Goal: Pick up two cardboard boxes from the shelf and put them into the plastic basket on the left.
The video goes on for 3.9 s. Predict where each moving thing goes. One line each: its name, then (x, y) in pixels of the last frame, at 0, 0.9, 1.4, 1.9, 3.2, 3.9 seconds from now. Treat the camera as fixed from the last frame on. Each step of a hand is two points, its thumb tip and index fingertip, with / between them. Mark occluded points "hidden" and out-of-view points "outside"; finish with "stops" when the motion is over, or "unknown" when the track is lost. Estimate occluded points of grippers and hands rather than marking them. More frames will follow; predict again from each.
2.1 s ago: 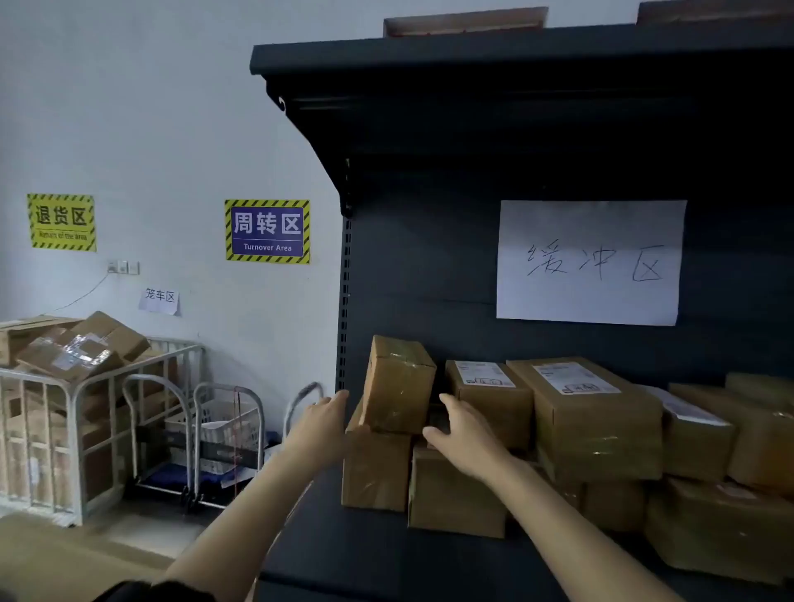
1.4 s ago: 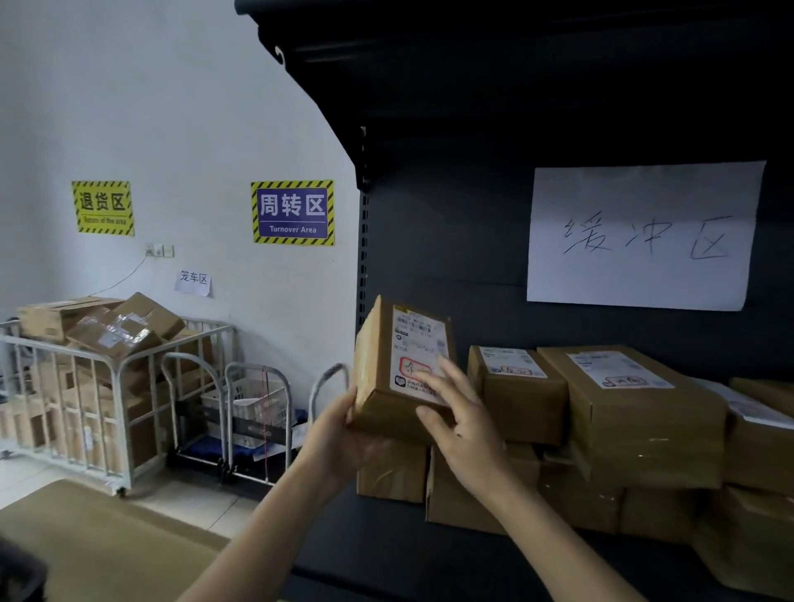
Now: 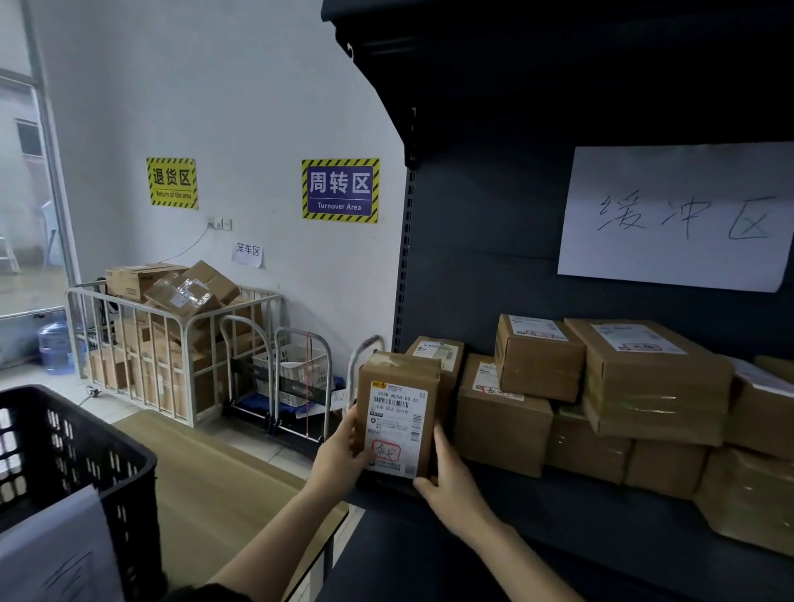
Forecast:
small cardboard box with white label: (538, 356) (538, 356) (538, 356) (539, 350) (522, 420) (511, 451)
left hand: (373, 452)/(366, 403) (473, 481)/(459, 422) (529, 397)/(510, 356) (532, 363)/(498, 322) (492, 469)/(484, 429) (464, 512)/(449, 449)
right hand: (413, 479)/(429, 409) (526, 470)/(537, 413) (570, 420)/(583, 375) (550, 360)/(597, 334) (536, 490)/(567, 443) (532, 525)/(560, 462)

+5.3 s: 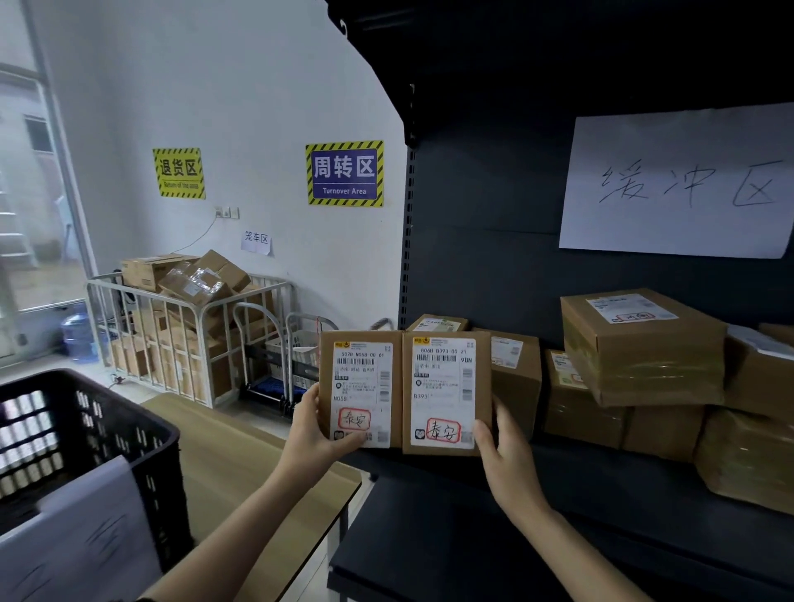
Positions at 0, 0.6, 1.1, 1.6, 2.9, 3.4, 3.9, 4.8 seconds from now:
small cardboard box with white label: (361, 389) (316, 386) (208, 431) outside outside outside outside outside
small cardboard box with white label: (447, 391) (409, 380) (321, 405) (150, 436) outside outside outside outside
left hand: (363, 440)/(335, 386) (324, 446)/(292, 383) (217, 505)/(167, 433) outside outside outside outside outside
right hand: (471, 421)/(478, 390) (435, 403)/(431, 388) (352, 428)/(344, 404) (192, 455)/(187, 427) outside outside outside outside

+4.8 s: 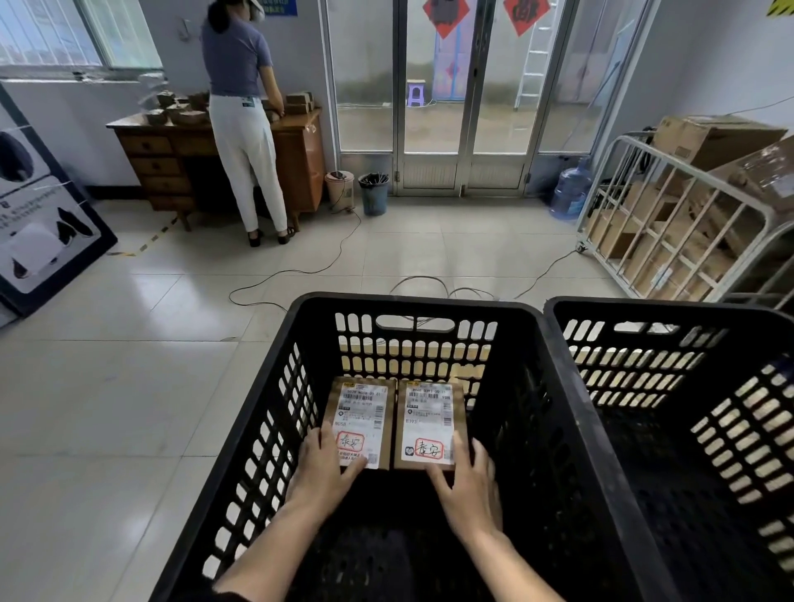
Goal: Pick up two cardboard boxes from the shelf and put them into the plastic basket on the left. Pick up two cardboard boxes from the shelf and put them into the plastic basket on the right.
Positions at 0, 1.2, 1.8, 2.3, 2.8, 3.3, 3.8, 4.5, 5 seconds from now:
left hand: (364, 450)/(331, 418) (375, 448)/(358, 411) (366, 513)/(348, 447) outside unknown
right hand: (429, 456)/(455, 423) (420, 450)/(435, 423) (449, 523)/(477, 471) outside unknown

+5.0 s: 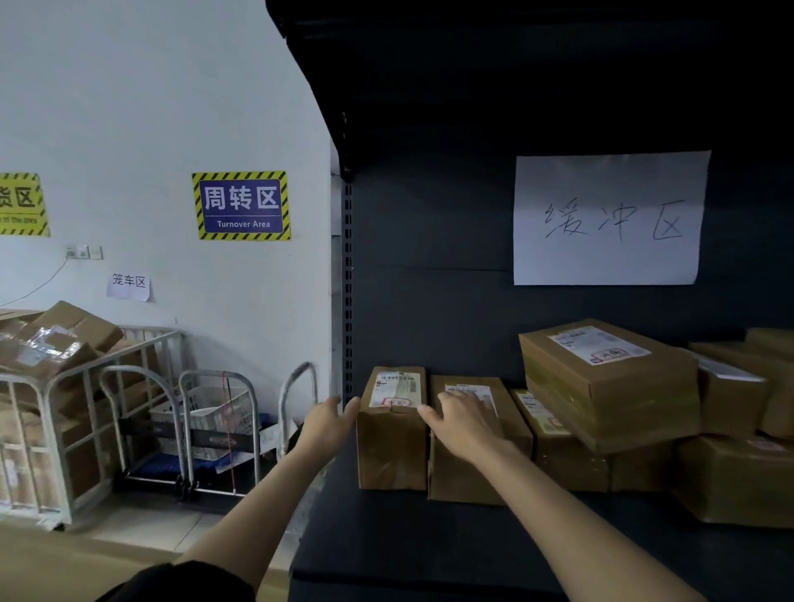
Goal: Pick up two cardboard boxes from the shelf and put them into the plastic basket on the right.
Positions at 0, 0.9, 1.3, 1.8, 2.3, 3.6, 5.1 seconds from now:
narrow taped cardboard box: (393, 426) (362, 393) (363, 430) (364, 433) (364, 433) (364, 436) (369, 420)
wider cardboard box with white label: (478, 441) (478, 441) (478, 441) (478, 441) (472, 436) (467, 433) (445, 398)
left hand: (357, 397)/(342, 397) (349, 458)/(338, 415) (351, 512)/(324, 458) (431, 488)/(404, 438) (442, 425)/(431, 421) (376, 523)/(348, 490) (380, 475)/(352, 426)
right hand: (420, 402)/(438, 401) (380, 460)/(396, 406) (379, 513)/(393, 448) (489, 442)/(503, 398) (514, 429)/(524, 420) (507, 501)/(515, 451) (496, 421)/(491, 401)

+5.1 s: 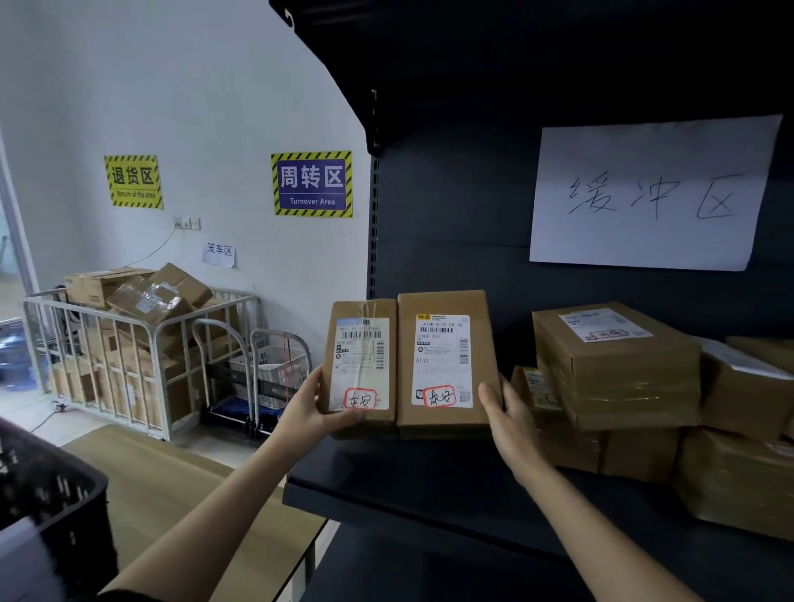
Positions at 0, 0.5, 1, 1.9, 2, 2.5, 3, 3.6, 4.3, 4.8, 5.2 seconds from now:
narrow taped cardboard box: (361, 367) (315, 379) (152, 400) outside outside outside outside outside outside outside outside
wider cardboard box with white label: (445, 364) (410, 367) (273, 373) outside outside outside outside outside outside outside outside
left hand: (362, 413)/(345, 371) (286, 404)/(284, 380) (100, 434)/(104, 408) outside outside outside outside outside outside outside outside
right hand: (478, 384)/(484, 369) (447, 393)/(446, 376) (316, 394)/(312, 373) outside outside outside outside outside outside outside outside

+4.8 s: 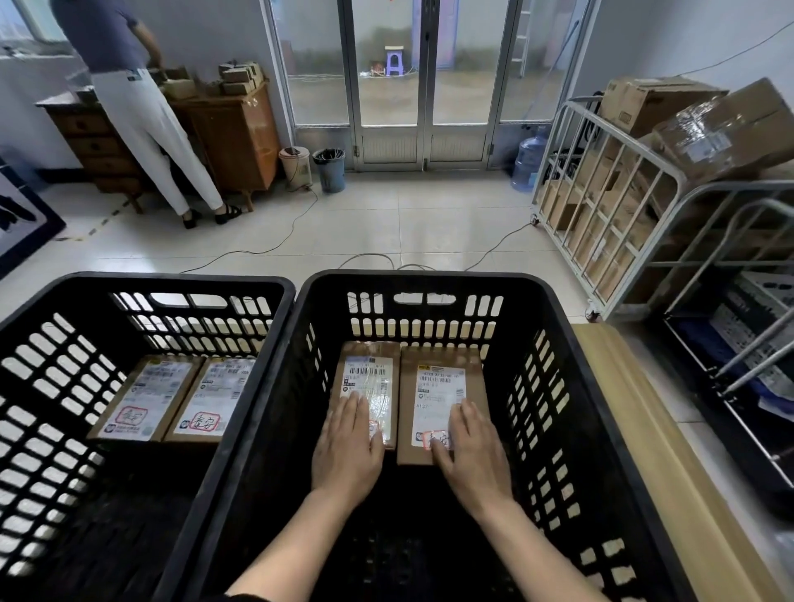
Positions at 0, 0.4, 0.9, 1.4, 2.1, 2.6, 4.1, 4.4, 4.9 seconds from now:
narrow taped cardboard box: (367, 395) (367, 395) (367, 395) (366, 396) (372, 368) (305, 358) outside outside (27, 531)
wider cardboard box with white label: (440, 405) (440, 405) (440, 405) (442, 406) (465, 379) (482, 384) outside (59, 501) (96, 568)
left hand: (375, 421)/(357, 384) (377, 423)/(359, 385) (376, 425)/(360, 388) (351, 400)/(332, 376) (330, 385)/(336, 379) (232, 376)/(247, 371) outside outside outside
right hand: (432, 432)/(453, 396) (431, 435)/(448, 403) (430, 434)/(446, 405) (483, 418)/(502, 399) (506, 393)/(499, 387) (565, 422)/(555, 396) outside/(25, 483) (96, 524)/(124, 517) outside

